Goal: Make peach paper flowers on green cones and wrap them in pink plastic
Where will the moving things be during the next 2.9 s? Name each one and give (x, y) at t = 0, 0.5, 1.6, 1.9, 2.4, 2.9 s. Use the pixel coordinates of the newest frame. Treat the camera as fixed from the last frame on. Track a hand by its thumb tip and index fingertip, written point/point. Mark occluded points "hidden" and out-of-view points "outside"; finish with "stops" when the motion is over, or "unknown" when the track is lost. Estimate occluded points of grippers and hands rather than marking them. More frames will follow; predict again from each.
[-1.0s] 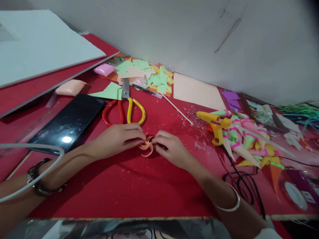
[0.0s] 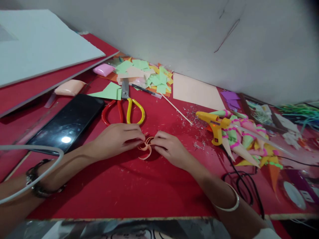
peach paper flower: (146, 147) (149, 137) (141, 146) (142, 148) (140, 149) (139, 152)
left hand: (141, 142)/(143, 142) (143, 150)/(151, 124) (148, 151)/(152, 141) (151, 157)/(151, 143) (150, 159)/(145, 148) (150, 167)/(148, 147)
right hand: (153, 146)/(146, 146) (158, 141)/(155, 141) (149, 155)/(145, 144) (151, 155)/(148, 140) (150, 156)/(143, 144) (144, 163)/(140, 150)

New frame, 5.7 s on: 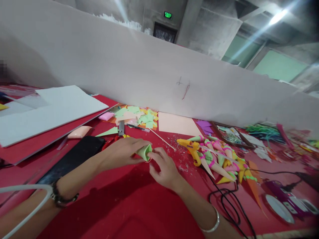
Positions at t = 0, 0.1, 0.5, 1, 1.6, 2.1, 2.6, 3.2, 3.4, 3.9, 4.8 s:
green paper cone: (144, 153) (146, 156) (153, 166) (150, 164) (141, 153) (133, 150) (136, 153) (138, 157) stops
yellow hot glue gun: (190, 147) (190, 147) (190, 147) (190, 147) (190, 147) (190, 146) (178, 143) (165, 153) (163, 155) (164, 155) (169, 154)
left hand: (144, 158)/(149, 148) (145, 160)/(151, 151) (148, 165)/(153, 162) (141, 164)/(152, 155) (145, 162)/(144, 154) (139, 155)/(134, 160) unknown
right hand: (152, 166)/(145, 156) (151, 167)/(145, 159) (146, 174)/(142, 168) (146, 169)/(141, 164) (192, 170)/(191, 168) (194, 154)/(194, 154) (172, 153)/(179, 151) (160, 168)/(166, 159) (160, 169)/(165, 162) (166, 169)/(166, 163) (173, 163)/(174, 160)

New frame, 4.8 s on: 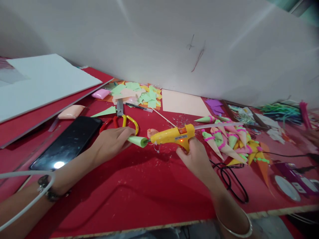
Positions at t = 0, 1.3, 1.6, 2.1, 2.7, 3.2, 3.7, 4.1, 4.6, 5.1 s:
green paper cone: (138, 141) (140, 143) (139, 142) (143, 141) (140, 143) (139, 141) (139, 138) (138, 136) (139, 147) (135, 152)
yellow hot glue gun: (175, 136) (175, 136) (177, 135) (178, 135) (172, 139) (173, 139) (178, 136) (182, 133) (196, 124) (194, 129)
left hand: (132, 139)/(133, 135) (136, 146)/(136, 148) (137, 148)/(138, 147) (136, 143)/(137, 142) (133, 139)/(135, 135) (131, 137)/(132, 135) (132, 139)/(132, 135) (132, 139)/(132, 134) (132, 146)/(134, 144) (130, 153)/(130, 153)
right hand: (180, 146)/(180, 143) (182, 146)/(181, 141) (182, 145)/(181, 141) (172, 147)/(179, 140) (173, 151)/(175, 150) (178, 149)/(177, 147) (177, 146)/(180, 143) (176, 143)/(183, 137) (196, 133)/(197, 129) (196, 146)/(199, 142)

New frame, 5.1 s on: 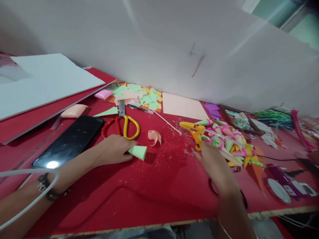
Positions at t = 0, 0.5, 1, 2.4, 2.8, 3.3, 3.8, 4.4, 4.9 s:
peach paper flower: (155, 137) (155, 137) (153, 138) (138, 150) (139, 153) (153, 139) (148, 145) (142, 156) (142, 155)
green paper cone: (138, 152) (137, 156) (131, 160) (131, 160) (131, 160) (131, 160) (131, 160) hidden hidden
left hand: (131, 153)/(130, 153) (131, 156)/(130, 153) (133, 160)/(131, 154) (146, 161)/(146, 153) (141, 166)/(146, 139) (96, 134)/(89, 113) (128, 146)/(128, 119) (149, 165)/(144, 162) (146, 159)/(147, 154)
right hand: (194, 148)/(197, 145) (158, 132)/(155, 131) (156, 133)/(152, 134) (146, 152)/(143, 145) (149, 150)/(145, 150) (165, 138)/(163, 140) (159, 144)/(156, 145) (150, 155)/(146, 156) (150, 154)/(146, 154)

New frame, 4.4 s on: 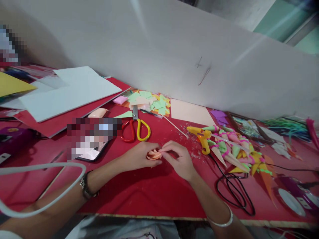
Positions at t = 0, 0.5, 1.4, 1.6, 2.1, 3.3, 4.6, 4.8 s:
peach paper flower: (154, 155) (154, 153) (153, 155) (153, 155) (153, 155) (157, 147) (165, 151) (164, 152)
left hand: (161, 162)/(156, 159) (158, 157)/(159, 153) (157, 159)/(154, 158) (156, 159)/(153, 159) (157, 158)/(152, 159) (159, 148)/(162, 140) (88, 145)/(90, 128) (88, 145)/(90, 127)
right hand: (163, 153)/(160, 153) (163, 152)/(160, 151) (162, 154)/(157, 153) (161, 154)/(158, 154) (160, 155)/(157, 153) (159, 156)/(158, 146) (167, 150)/(166, 148) (167, 150)/(165, 148)

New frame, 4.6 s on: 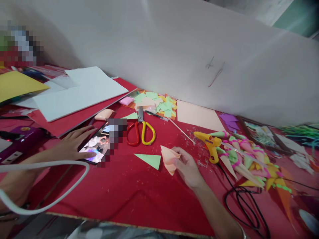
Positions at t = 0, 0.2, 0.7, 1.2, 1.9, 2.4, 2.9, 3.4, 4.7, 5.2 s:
peach paper flower: (169, 159) (169, 160) (167, 159) (176, 153) (166, 152) (165, 151) (165, 152) (160, 152) (164, 163) (161, 159)
left hand: (93, 146)/(96, 129) (93, 146)/(95, 128) (137, 157)/(140, 133) (172, 158)/(178, 143) (163, 157)/(171, 148) (165, 157)/(170, 147) (165, 156)/(169, 140) (162, 153)/(164, 154) (170, 162)/(168, 167) (161, 149)/(165, 154)
right hand: (172, 159)/(171, 156) (172, 159)/(170, 156) (169, 158)/(169, 156) (173, 151)/(174, 147) (169, 160)/(172, 144) (173, 157)/(173, 146) (171, 160)/(171, 152) (170, 162)/(174, 147) (170, 155)/(170, 156) (165, 167)/(168, 145)

